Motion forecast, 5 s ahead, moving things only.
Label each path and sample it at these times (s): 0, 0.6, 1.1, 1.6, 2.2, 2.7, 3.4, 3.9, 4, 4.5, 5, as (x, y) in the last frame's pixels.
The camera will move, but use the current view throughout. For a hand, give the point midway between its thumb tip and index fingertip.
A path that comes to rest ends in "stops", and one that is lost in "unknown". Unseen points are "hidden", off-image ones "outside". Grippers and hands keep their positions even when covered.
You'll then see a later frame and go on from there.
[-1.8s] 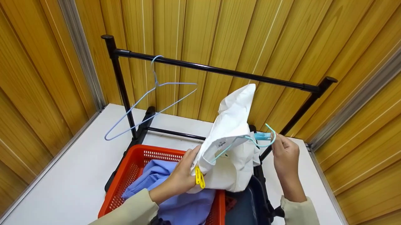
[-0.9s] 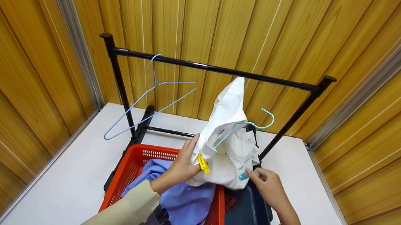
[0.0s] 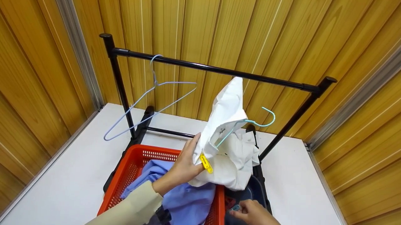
mint green wire hanger: (232, 128) (236, 131) (239, 133) (241, 136) (238, 132) (235, 130) (234, 129) (236, 131) (237, 132) (242, 135) (255, 135)
yellow clothespin: (206, 164) (210, 167) (213, 168) (214, 168) (213, 169) (222, 177) (238, 203) (234, 218) stops
left hand: (208, 150) (211, 153) (213, 155) (215, 156) (213, 155) (209, 154) (210, 153) (211, 155) (212, 155) (213, 159) (213, 160)
right hand: (239, 217) (237, 212) (233, 189) (222, 185) (223, 185) (233, 193) (244, 212) unknown

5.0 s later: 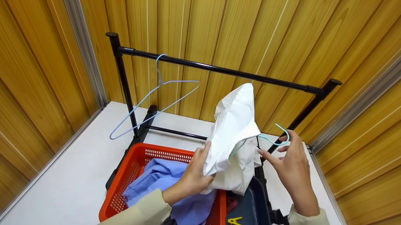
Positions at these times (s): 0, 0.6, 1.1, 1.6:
mint green wire hanger: (258, 136) (262, 143) (273, 142) (276, 145)
left hand: (215, 160) (212, 163) (209, 166) (206, 165)

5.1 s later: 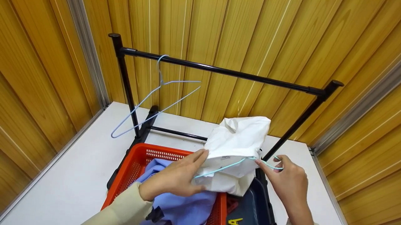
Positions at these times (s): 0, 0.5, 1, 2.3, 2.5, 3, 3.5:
mint green wire hanger: (236, 164) (231, 166) (228, 165) (219, 164) (218, 165) (213, 167) (206, 166)
left hand: (210, 170) (204, 169) (202, 169) (190, 173) (188, 173) (176, 181) (167, 177)
right hand: (269, 164) (261, 168) (255, 163) (253, 161) (254, 161) (257, 164) (259, 167)

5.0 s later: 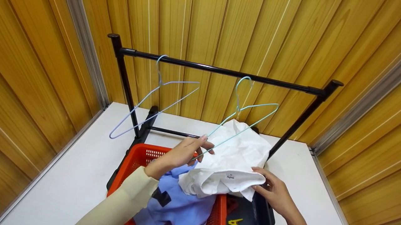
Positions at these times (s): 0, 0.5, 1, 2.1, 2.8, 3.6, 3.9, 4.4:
white shirt: (230, 159) (231, 159) (233, 159) (230, 153) (234, 154) (239, 157) stops
mint green wire hanger: (236, 121) (244, 112) (257, 113) (274, 115) (271, 127) stops
left hand: (215, 144) (227, 136) (238, 138) (267, 152) (247, 170) (229, 182) (234, 169) (246, 165)
right hand: (255, 179) (255, 181) (254, 182) (252, 181) (258, 178) (270, 180) (264, 182) (245, 180)

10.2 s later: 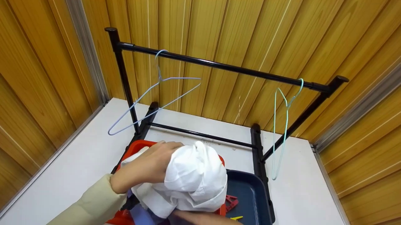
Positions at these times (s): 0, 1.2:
white shirt: (187, 178) (180, 187)
left hand: (191, 167) (180, 177)
right hand: (172, 212) (205, 185)

